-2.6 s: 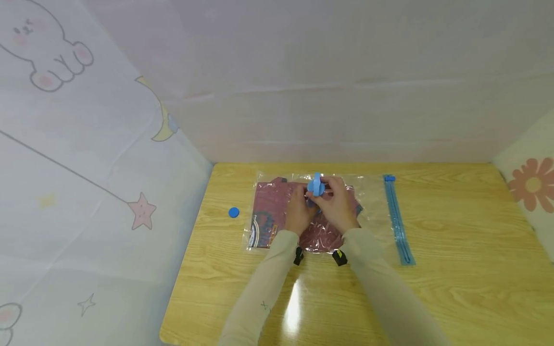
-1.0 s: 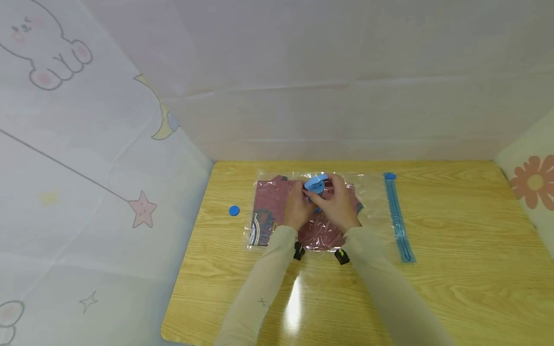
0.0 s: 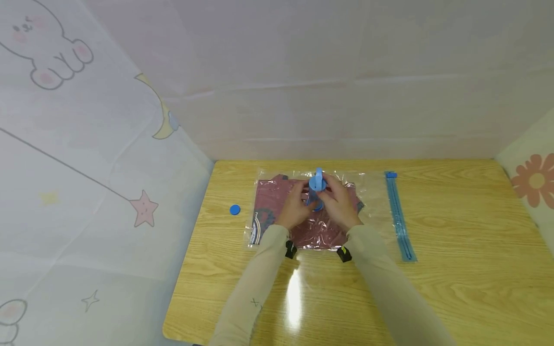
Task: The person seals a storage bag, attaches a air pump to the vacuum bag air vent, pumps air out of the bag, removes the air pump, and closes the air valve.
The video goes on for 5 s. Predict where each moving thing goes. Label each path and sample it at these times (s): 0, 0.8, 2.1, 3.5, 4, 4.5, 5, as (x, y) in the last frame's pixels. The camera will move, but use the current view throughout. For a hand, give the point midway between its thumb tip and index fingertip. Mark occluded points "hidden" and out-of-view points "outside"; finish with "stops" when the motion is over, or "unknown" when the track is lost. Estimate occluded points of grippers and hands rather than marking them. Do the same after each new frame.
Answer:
blue hand air pump: (317, 189) (317, 189) (318, 191) (319, 198) (323, 200) (339, 206) (367, 208)
left hand: (321, 191) (321, 192) (325, 195) (326, 200) (332, 206) (319, 215) (306, 223)
right hand: (323, 180) (320, 184) (325, 181) (337, 201) (336, 216) (353, 217) (381, 222)

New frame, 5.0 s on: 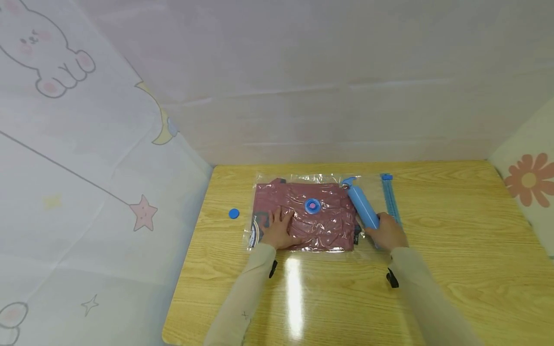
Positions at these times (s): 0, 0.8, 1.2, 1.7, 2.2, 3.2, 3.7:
blue hand air pump: (364, 210) (394, 208) (412, 213) (423, 215) (423, 215) (421, 220) (421, 220)
right hand: (378, 223) (408, 221) (425, 225) (437, 228) (439, 229) (367, 222) (355, 226)

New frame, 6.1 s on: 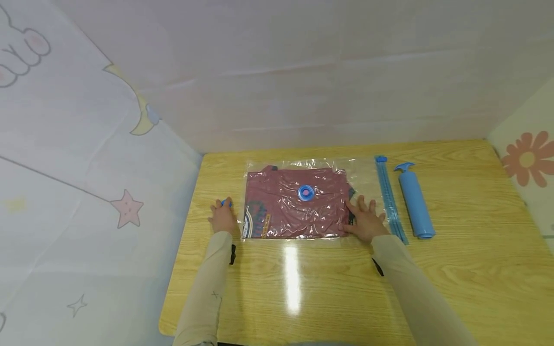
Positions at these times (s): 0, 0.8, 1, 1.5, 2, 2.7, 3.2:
round blue valve cap: (225, 204) (228, 207) (238, 202) (268, 197) (284, 195) (299, 194) (304, 193)
left hand: (235, 207) (233, 207) (243, 202) (273, 198) (289, 197) (304, 194) (309, 193)

